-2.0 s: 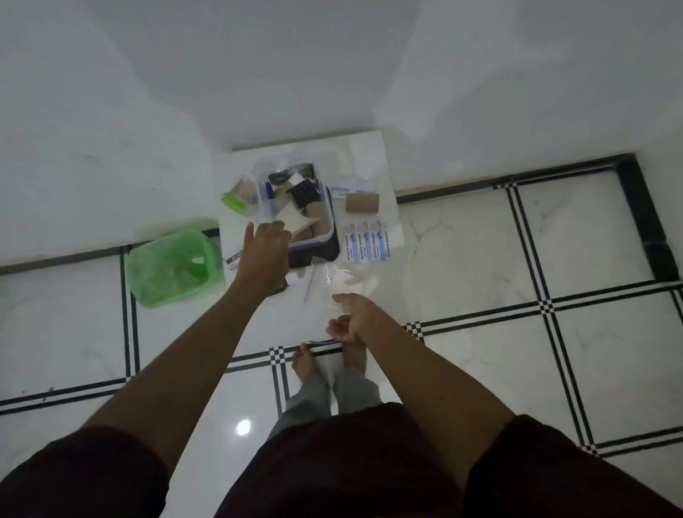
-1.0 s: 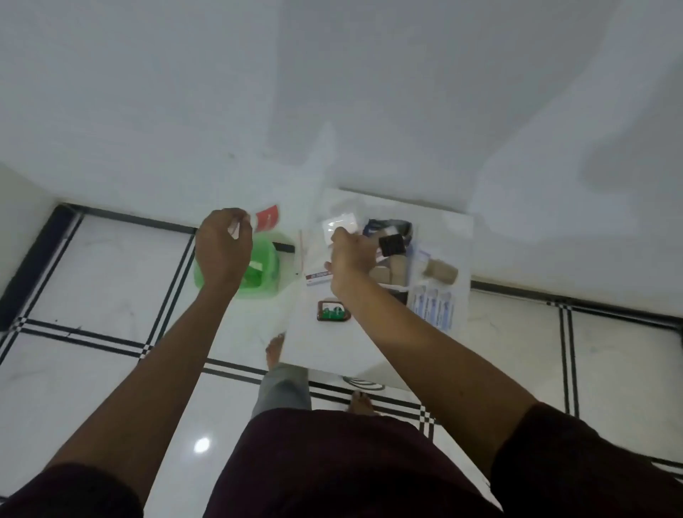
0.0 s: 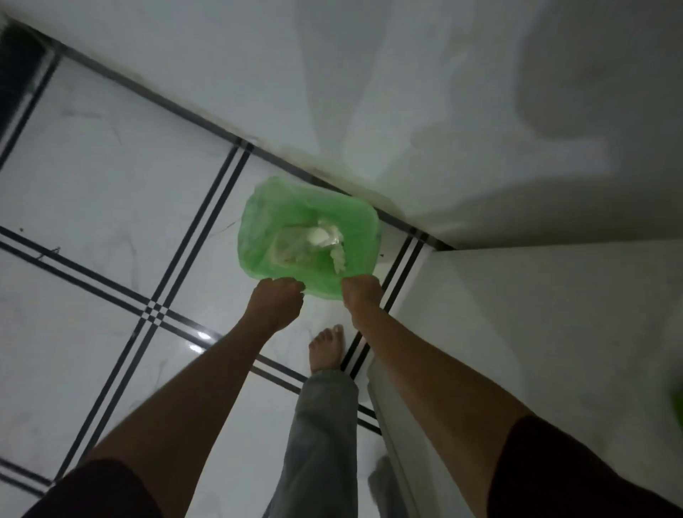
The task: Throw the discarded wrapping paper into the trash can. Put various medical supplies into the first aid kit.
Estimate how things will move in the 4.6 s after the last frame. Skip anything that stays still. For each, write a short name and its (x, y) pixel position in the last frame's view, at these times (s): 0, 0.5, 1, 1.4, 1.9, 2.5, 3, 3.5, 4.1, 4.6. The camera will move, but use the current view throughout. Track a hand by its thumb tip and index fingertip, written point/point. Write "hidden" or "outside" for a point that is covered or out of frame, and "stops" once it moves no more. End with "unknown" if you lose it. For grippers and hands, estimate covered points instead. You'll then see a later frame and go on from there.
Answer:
red and white sachet: (507, 400) (442, 359) outside outside stops
left hand: (297, 291)/(300, 286) outside/(525, 450) unknown
right hand: (346, 286)/(348, 288) (622, 483)/(595, 439) outside outside outside outside outside outside outside outside

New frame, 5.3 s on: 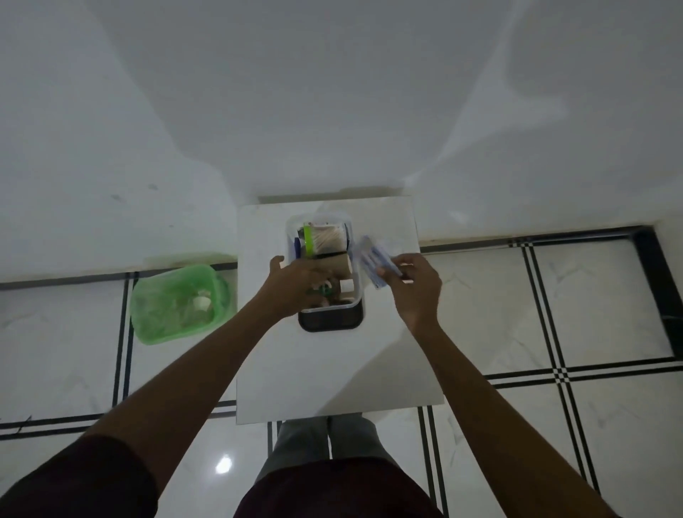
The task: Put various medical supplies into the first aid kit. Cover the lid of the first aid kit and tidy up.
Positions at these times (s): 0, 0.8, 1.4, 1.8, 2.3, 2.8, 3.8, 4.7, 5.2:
bunch of blue and white plasters: (376, 262) (302, 280) (304, 272) (304, 272) (304, 272) (304, 272) hidden hidden hidden
long white packet with red stripe: (271, 304) (276, 301) (263, 262) (336, 280) (338, 283) (313, 292) (313, 292) (313, 292) hidden
white packet with blue print: (377, 251) (377, 251) (373, 253) (378, 250) (374, 251) (381, 238) (316, 274) (306, 279) hidden
clear plastic first aid box: (326, 265) (326, 265) (326, 265) (326, 265) (326, 265) (326, 265) (323, 266) (306, 272) (289, 275)
black lid with first aid label: (331, 318) (331, 318) (331, 318) (331, 318) (331, 318) (331, 318) (331, 318) (351, 272) (327, 270)
left hand: (324, 297)/(326, 277) (270, 320)/(267, 297) (267, 275)/(260, 254) (324, 299)/(329, 274) (322, 298)/(335, 276) (291, 284)/(285, 269) (296, 281)/(296, 271) (271, 292)/(279, 280) (293, 280)/(288, 282)
right hand: (380, 270)/(391, 265) (309, 288)/(316, 283) (382, 258)/(383, 248) (391, 264)/(393, 244) (381, 269)/(390, 249) (387, 244)/(389, 245) (331, 261)/(339, 257) (356, 277)/(366, 263) (301, 294)/(305, 290)

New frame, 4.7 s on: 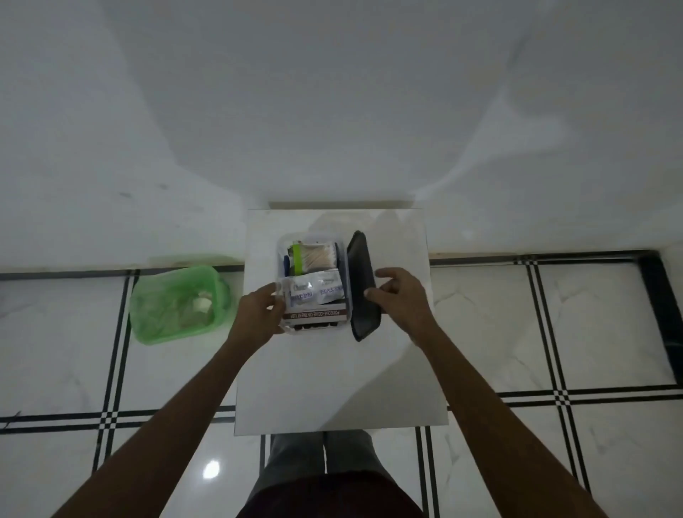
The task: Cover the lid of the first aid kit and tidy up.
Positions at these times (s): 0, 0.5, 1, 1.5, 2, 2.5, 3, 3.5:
clear plastic first aid box: (315, 282) (297, 284) (305, 282) (312, 280) (319, 278) (320, 278) hidden hidden
black lid with first aid label: (363, 285) (338, 281) (319, 284) (318, 281) (317, 276) (317, 274) (328, 289) (337, 297)
left hand: (278, 301)/(286, 288) (301, 290)/(296, 291) (289, 295)/(281, 296) (288, 293)/(290, 306) (277, 227)/(284, 240) (281, 228)/(280, 244) (324, 290)/(305, 262) (334, 301)/(316, 271)
right hand: (366, 290)/(376, 276) (309, 304)/(313, 300) (349, 298)/(358, 302) (348, 300)/(360, 303) (339, 226)/(340, 240) (339, 226)/(347, 235) (332, 297)/(354, 263) (340, 306)/(360, 270)

